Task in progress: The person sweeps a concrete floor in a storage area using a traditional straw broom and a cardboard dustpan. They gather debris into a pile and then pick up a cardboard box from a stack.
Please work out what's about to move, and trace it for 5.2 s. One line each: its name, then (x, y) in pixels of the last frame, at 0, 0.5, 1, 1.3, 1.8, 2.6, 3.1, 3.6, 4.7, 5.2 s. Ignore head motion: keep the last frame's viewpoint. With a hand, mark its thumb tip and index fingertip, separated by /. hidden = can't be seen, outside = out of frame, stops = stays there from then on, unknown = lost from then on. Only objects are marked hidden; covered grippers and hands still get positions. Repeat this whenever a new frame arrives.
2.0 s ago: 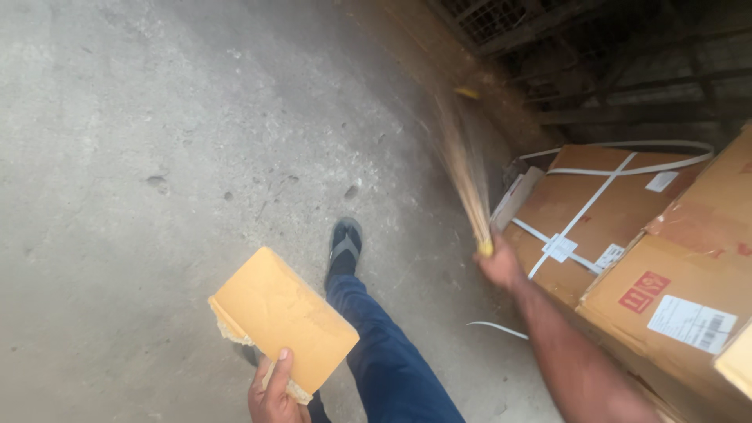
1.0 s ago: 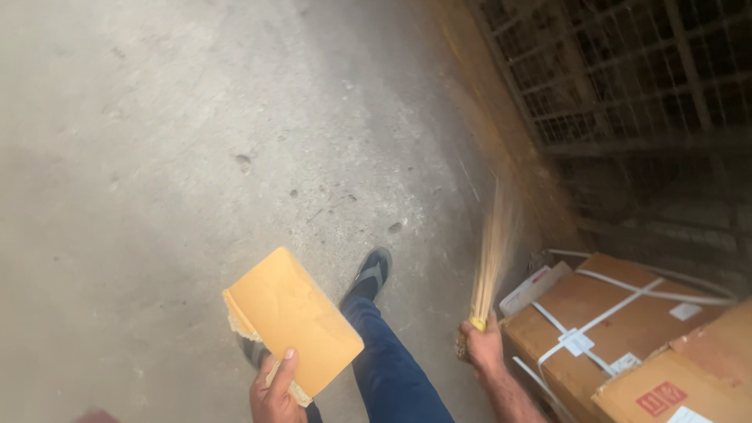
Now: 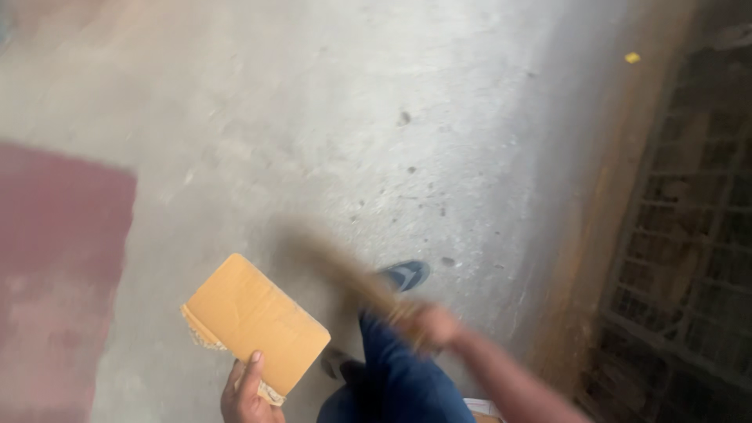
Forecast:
straw hand broom: (353, 280) (291, 346) (363, 186) (281, 247) (337, 75) (68, 63) outside outside outside outside
torn cardboard dustpan piece: (256, 325) outside outside (213, 380) (185, 364) (104, 297) (90, 267) (60, 210) outside outside
left hand: (263, 375)/(257, 355) outside outside (217, 407)/(221, 389) (196, 389)/(194, 380) (120, 308)/(114, 303) (106, 279)/(102, 271) (73, 233)/(70, 221) outside outside
right hand: (408, 319)/(410, 320) (346, 407)/(346, 398) (394, 228)/(396, 234) (343, 282)/(346, 286) (362, 102)/(367, 113) (95, 79)/(112, 99) outside outside/(146, 31) outside outside

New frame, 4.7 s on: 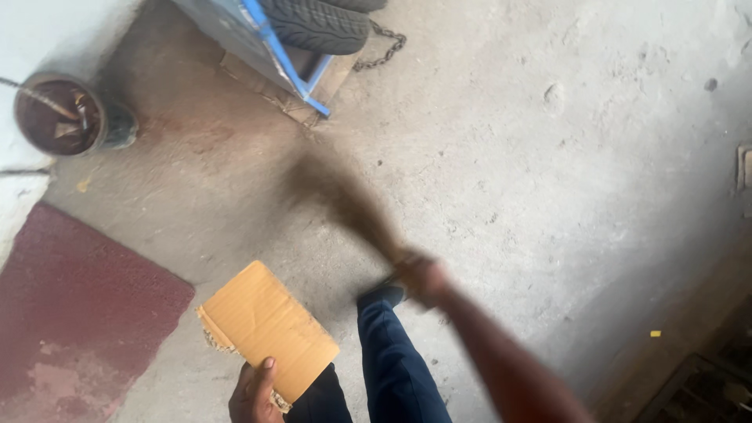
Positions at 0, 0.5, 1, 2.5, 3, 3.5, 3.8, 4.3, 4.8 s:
straw hand broom: (362, 220) (520, 171) (584, 75) (541, 7) outside outside outside outside outside
torn cardboard dustpan piece: (268, 331) (337, 267) (380, 170) (469, 46) (583, 37) outside outside outside outside
left hand: (272, 367)/(272, 350) (336, 302)/(333, 285) (376, 192)/(373, 183) (461, 84)/(469, 71) (589, 50)/(574, 56) outside outside outside outside
right hand: (411, 271)/(405, 260) (535, 222)/(518, 233) (553, 123)/(538, 132) (575, 50)/(561, 58) outside outside outside outside outside

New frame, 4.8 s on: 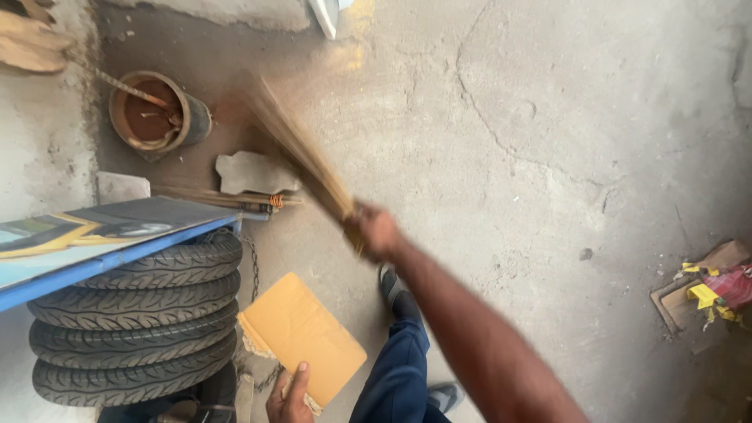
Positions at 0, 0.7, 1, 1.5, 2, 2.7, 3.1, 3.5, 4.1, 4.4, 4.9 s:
straw hand broom: (309, 162) (471, 203) (655, 257) (604, 254) (682, 185) (562, 6) outside outside outside outside outside
torn cardboard dustpan piece: (302, 338) (344, 300) (380, 278) (533, 239) (576, 189) (439, 35) (481, 30) (494, 27) (508, 10) outside outside
left hand: (303, 368)/(304, 362) (342, 331)/(341, 322) (382, 312)/(378, 304) (537, 270)/(522, 261) (580, 221)/(561, 214) (445, 54)/(425, 66) (481, 35)/(469, 48) (492, 25)/(485, 42) (509, 17)/(503, 34) outside/(508, 16) outside
right hand: (358, 215)/(360, 202) (493, 270)/(490, 260) (645, 311)/(631, 312) (650, 339)/(637, 325) (695, 278)/(670, 272) (587, 91)/(578, 96) outside outside outside outside/(743, 54) outside

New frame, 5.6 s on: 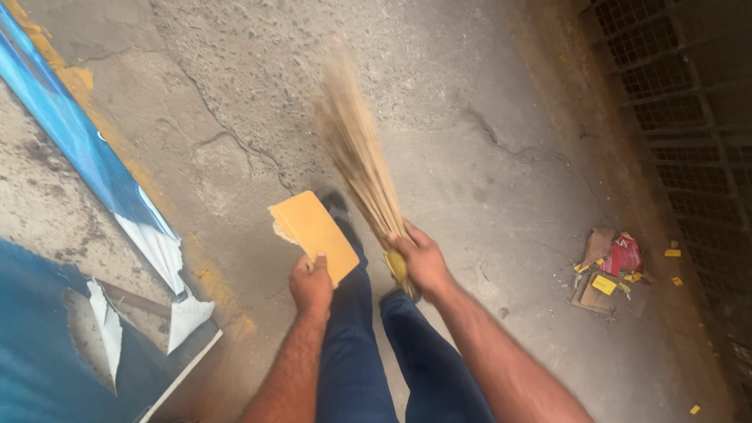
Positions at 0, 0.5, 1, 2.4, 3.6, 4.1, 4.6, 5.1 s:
straw hand broom: (367, 176) (466, 155) (421, 94) (490, 8) (640, 250) (632, 324) (532, 338) (630, 364)
torn cardboard dustpan piece: (314, 237) (259, 186) (254, 162) (312, 117) (418, 121) (436, 124) (404, 139) (524, 203)
left hand: (322, 253)/(326, 255) (263, 201)/(267, 211) (255, 178)/(259, 187) (308, 134)/(309, 146) (411, 132)/(403, 137) (426, 131)/(417, 137) (396, 147)/(387, 146) (516, 207)/(502, 207)
right hand: (398, 237)/(406, 221) (438, 212)/(441, 214) (424, 145)/(418, 144) (505, 60)/(492, 71) (629, 293)/(614, 292) (597, 378)/(581, 370) (520, 325)/(513, 324) (595, 370)/(590, 371)

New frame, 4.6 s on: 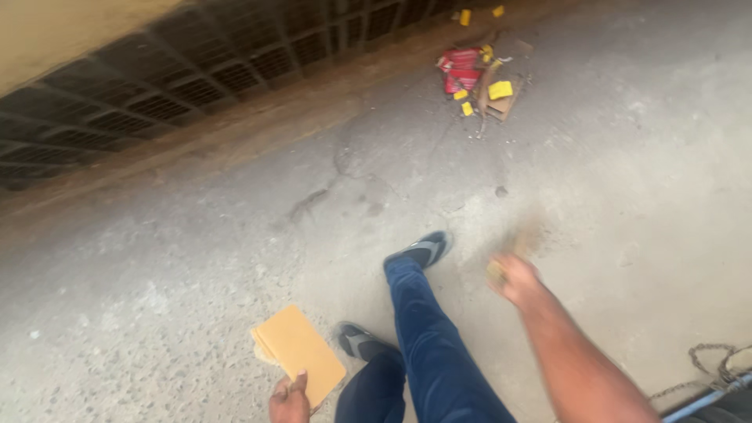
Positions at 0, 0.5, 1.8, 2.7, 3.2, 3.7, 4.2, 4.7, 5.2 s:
straw hand broom: (515, 244) (555, 183) (519, 156) (499, 279) (483, 279) outside (552, 314) outside outside
torn cardboard dustpan piece: (298, 354) (371, 257) (368, 194) (360, 190) (368, 220) (423, 287) (416, 273) (482, 338) (476, 359)
litter pile of cardboard and red and yellow wrappers: (482, 80) (482, 80) (487, 68) (469, 68) stops
left hand: (303, 370)/(303, 368) (372, 279)/(371, 280) (367, 208)/(363, 213) (353, 204)/(344, 210) (360, 236)/(347, 239) (419, 298)/(406, 293) (419, 295)/(406, 289) (466, 363)/(458, 355) (466, 388)/(461, 375)
right hand: (499, 256)/(498, 257) (547, 242)/(552, 229) (490, 220)/(497, 211) (446, 341)/(471, 339) (444, 314)/(448, 301) outside (506, 417)/(515, 380) outside outside

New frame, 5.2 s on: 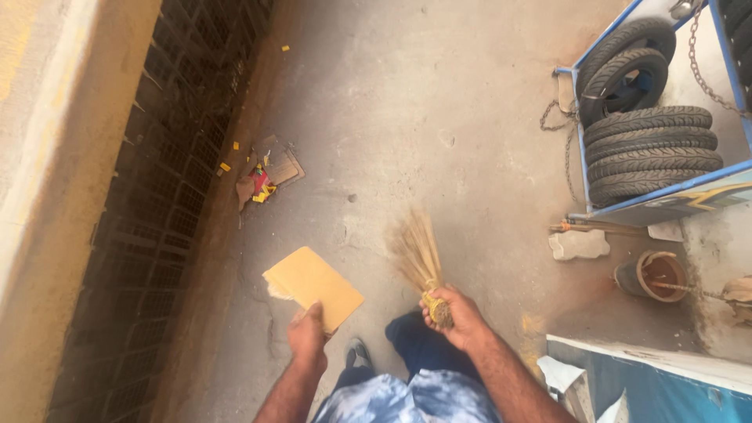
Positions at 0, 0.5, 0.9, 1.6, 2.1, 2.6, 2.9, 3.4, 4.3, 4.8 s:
straw hand broom: (423, 268) (492, 215) (507, 95) outside outside outside outside outside outside outside
torn cardboard dustpan piece: (313, 288) (429, 215) (476, 126) outside outside outside outside outside outside outside
left hand: (319, 302)/(324, 300) (428, 224)/(431, 228) (470, 132)/(478, 138) outside outside outside outside outside outside outside
right hand: (433, 292)/(430, 288) (501, 234)/(491, 234) (511, 125)/(498, 129) outside outside outside outside outside outside outside

